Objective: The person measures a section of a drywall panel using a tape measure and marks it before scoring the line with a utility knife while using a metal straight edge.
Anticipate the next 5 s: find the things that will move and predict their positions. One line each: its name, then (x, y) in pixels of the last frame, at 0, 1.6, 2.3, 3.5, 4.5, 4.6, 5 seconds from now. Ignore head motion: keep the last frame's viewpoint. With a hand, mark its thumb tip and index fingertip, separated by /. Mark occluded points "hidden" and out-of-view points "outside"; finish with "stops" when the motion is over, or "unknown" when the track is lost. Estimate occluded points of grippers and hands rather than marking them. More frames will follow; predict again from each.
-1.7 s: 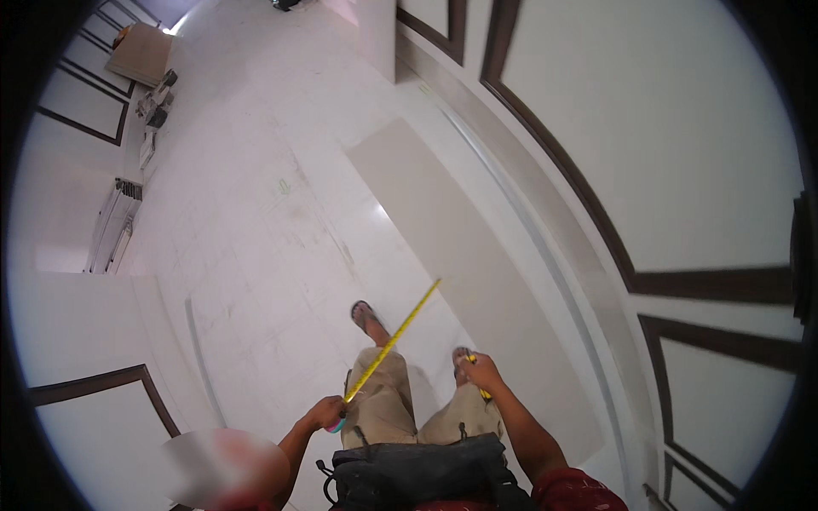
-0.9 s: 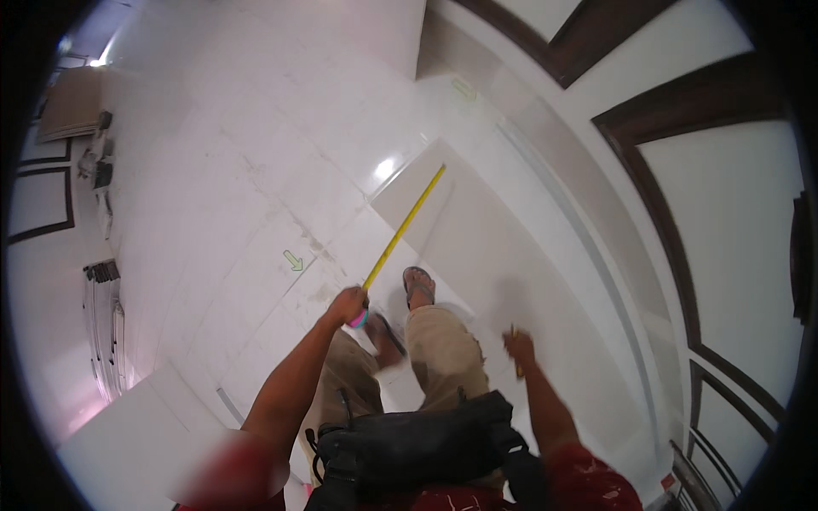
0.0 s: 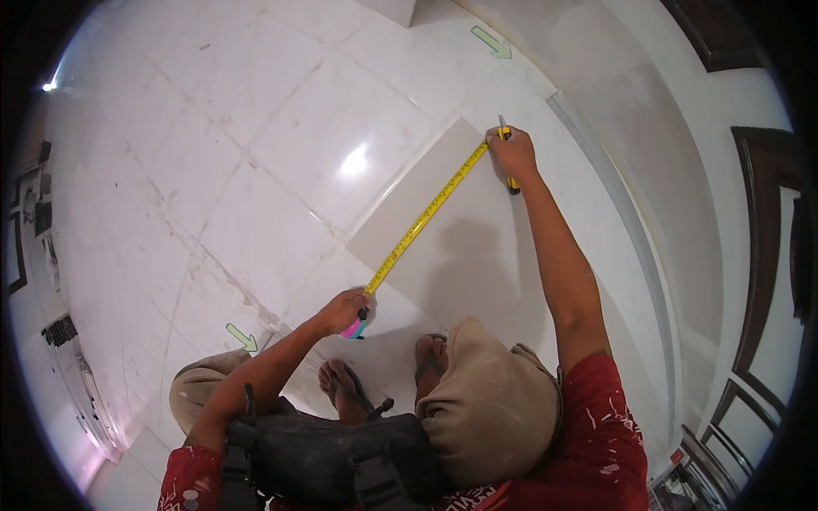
pink tape measure with yellow blade: (354, 324) (374, 289) stops
yellow and black utility knife: (509, 158) (502, 133) (504, 132) (498, 195) stops
left hand: (367, 295)/(371, 306) (434, 225)/(452, 196) (438, 196)/(452, 180) (443, 187)/(479, 149) (444, 188)/(473, 150) stops
right hand: (491, 136)/(491, 136) (486, 134)/(495, 135) (489, 133)/(497, 136) (482, 168)/(481, 183) (468, 164)/(471, 168) (466, 166)/(469, 170) (469, 164)/(470, 153)

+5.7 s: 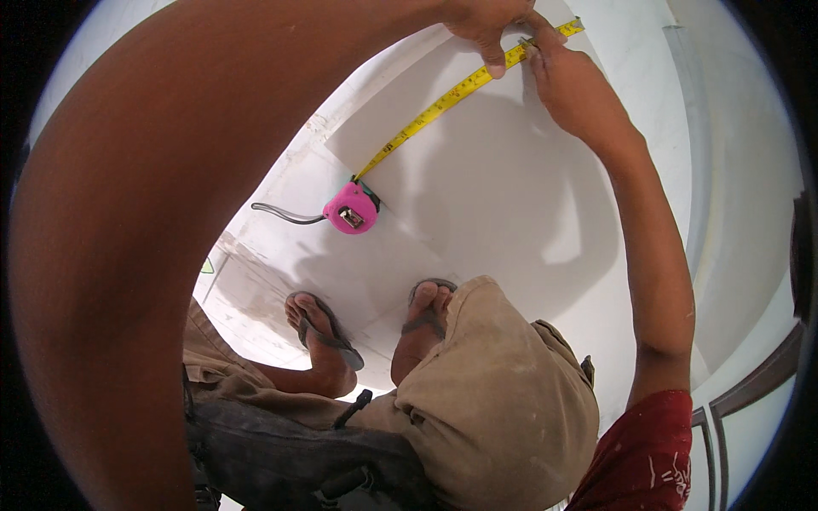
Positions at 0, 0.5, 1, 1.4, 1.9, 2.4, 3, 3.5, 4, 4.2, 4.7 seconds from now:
pink tape measure with yellow blade: (351, 208) (351, 208) (351, 208) (351, 208) (351, 208) (381, 261) (497, 421) (513, 392) (522, 377) (520, 375) (504, 372)
yellow and black utility knife: (534, 56) hidden hidden hidden (550, 222) (495, 302) (478, 360) (496, 361) (509, 361) (507, 365) (481, 388)
long metal straight edge: (708, 185) (708, 185) (708, 185) (708, 185) (708, 185) (708, 185) (708, 185) (708, 185) (708, 185) (699, 314) (671, 347)
left hand: (491, 68)/(549, 34) (489, 67)/(555, 26) (490, 68)/(558, 36) (495, 73)/(566, 39) (509, 76)/(525, 17) (365, 246)/(405, 219) (467, 386)/(504, 389) (556, 290)/(581, 272) (666, 140)/(694, 138) (669, 142)/(693, 139) (614, 218)/(638, 209)
right hand: (541, 57)/(541, 41) (545, 62)/(546, 52) (547, 59)/(546, 46) (555, 63)/(556, 52) (547, 198)/(548, 199) (505, 278)/(501, 277) (490, 385)/(480, 364) (427, 369)/(422, 362) (506, 356)/(511, 363) (504, 355)/(511, 363) (494, 357)/(500, 361)

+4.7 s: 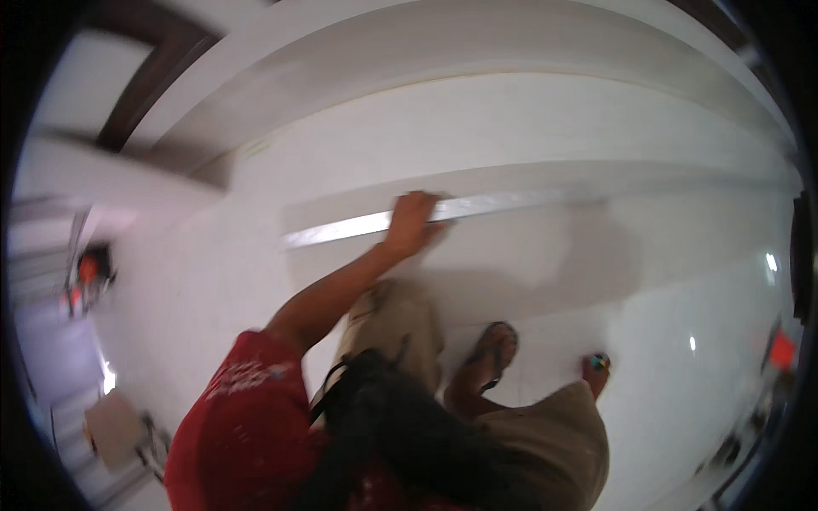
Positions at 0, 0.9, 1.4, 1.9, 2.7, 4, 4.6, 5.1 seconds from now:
pink tape measure with yellow blade: (597, 363) (604, 442) outside hidden hidden hidden hidden hidden
yellow and black utility knife: (601, 391) (599, 450) (536, 478) (468, 496) (580, 449) hidden (647, 355) (652, 334)
long metal straight edge: (562, 194) (593, 183) (605, 183) (600, 184) (600, 184) (600, 184) (600, 184) (624, 344)
left hand: (437, 224)/(434, 200) (362, 235)/(359, 210) (340, 242)/(335, 215) (345, 278)/(332, 247) (334, 275)/(331, 267) unknown
right hand: (585, 359)/(601, 354) (585, 423)/(602, 429) (488, 418)/(498, 406) (482, 473)/(478, 472) (571, 433)/(578, 419) (635, 205)/(630, 199) (649, 338)/(647, 333) (650, 324)/(660, 333)

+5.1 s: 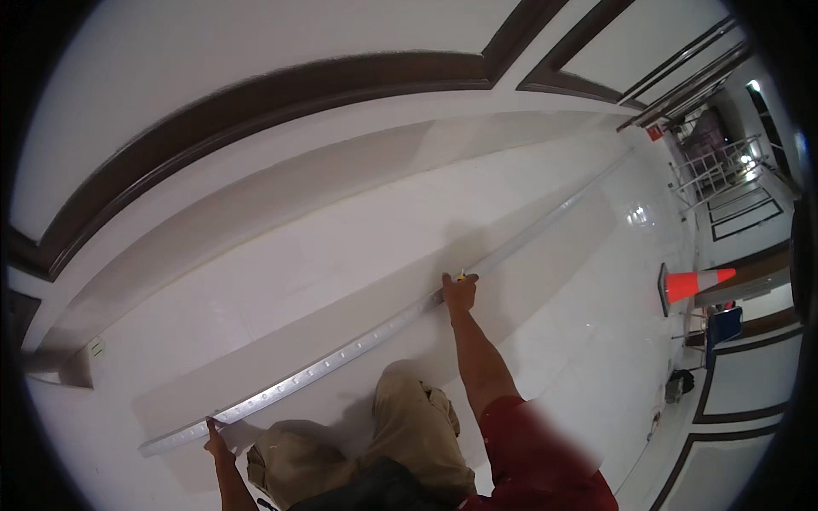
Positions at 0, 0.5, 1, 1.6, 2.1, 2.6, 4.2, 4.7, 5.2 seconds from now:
yellow and black utility knife: (456, 284) (474, 318) (472, 329) (475, 343) (469, 353) (472, 353) (549, 352) stops
long metal straight edge: (415, 313) (437, 328) (447, 324) (469, 320) (468, 325) (475, 308) (520, 267) (485, 294) (473, 300)
left hand: (203, 414)/(200, 433) (220, 423)/(229, 431) (212, 425)/(222, 427) (205, 434)/(218, 436) (207, 436)/(218, 438) (237, 417)/(236, 421) (464, 309)/(455, 288) (204, 422)/(205, 430) (215, 410)/(226, 420)
right hand: (444, 274)/(468, 277) (464, 300)/(492, 300) (463, 310)/(489, 308) (463, 324)/(486, 322) (459, 329)/(476, 333) (461, 329)/(472, 332) (520, 367)/(542, 366) (491, 288)/(510, 296) (482, 283)/(510, 289)

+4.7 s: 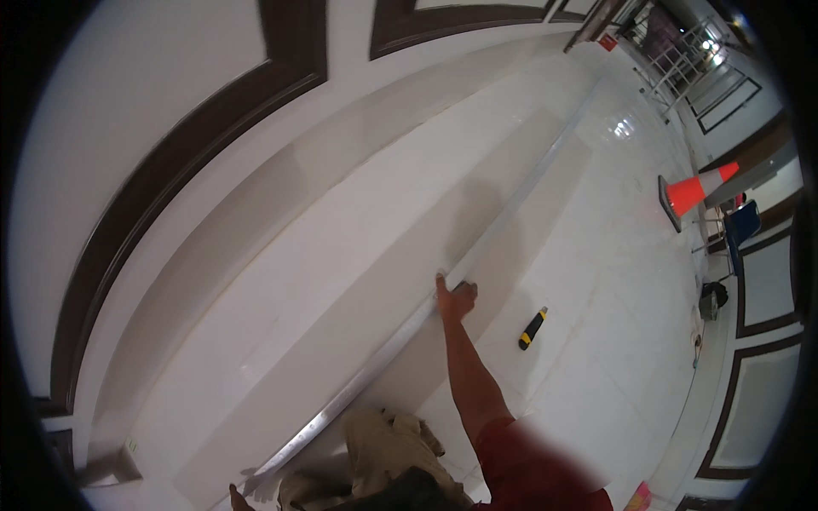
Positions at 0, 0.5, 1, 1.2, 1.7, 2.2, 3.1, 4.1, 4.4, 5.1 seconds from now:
long metal straight edge: (441, 291) (439, 302) (435, 301) (432, 301) (432, 305) (426, 313) (394, 340) (392, 339) (393, 339) (430, 302)
left hand: (232, 478)/(238, 484) (239, 465)/(254, 470) (241, 467)/(254, 472) (240, 467)/(255, 472) (240, 467)/(253, 472) (246, 466)/(258, 471) (238, 464)/(248, 491) (234, 467)/(245, 489) (232, 466)/(245, 489) (249, 422)/(227, 428)
right hand: (443, 283)/(471, 282) (428, 283)/(465, 277) (422, 282)/(458, 272) (421, 284)/(460, 271) (420, 287)/(458, 270) (431, 286)/(461, 266) (446, 248)/(462, 244) (449, 258)/(463, 250) (451, 255)/(461, 250) (419, 281)/(451, 262)

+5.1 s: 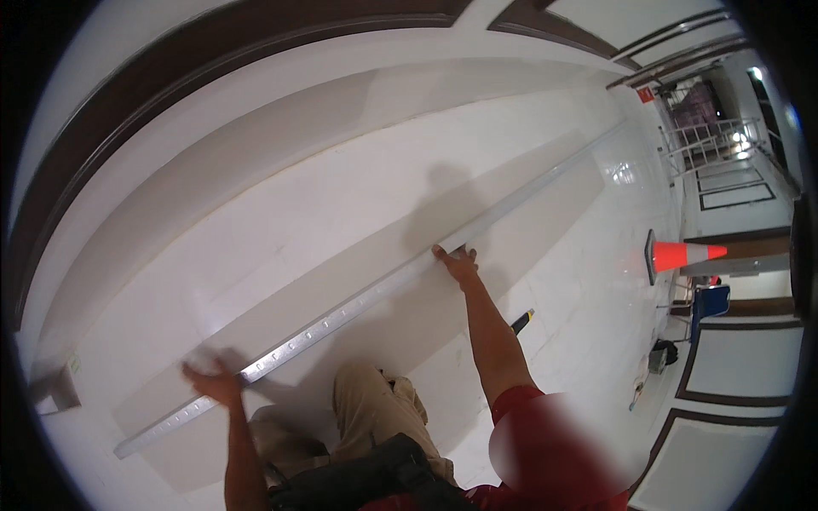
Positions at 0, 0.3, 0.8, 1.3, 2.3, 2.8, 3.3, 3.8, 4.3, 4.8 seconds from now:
yellow and black utility knife: (520, 323) (520, 323) (520, 323) (527, 313) (541, 293) (582, 196) (575, 182) stops
long metal straight edge: (409, 272) (453, 232) stops
left hand: (214, 358)/(188, 361) (354, 280)/(335, 259) (340, 297)/(327, 271) (339, 289)/(315, 271) (464, 240)/(447, 208) (459, 249)/(443, 215) (471, 239)/(460, 204) (531, 199)/(528, 180) stops
right hand: (433, 249)/(462, 241) (439, 251)/(461, 247) (488, 239)/(510, 235) (484, 239)/(506, 236) (535, 294)/(536, 287) (574, 185)/(581, 194) (558, 191)/(573, 193) stops

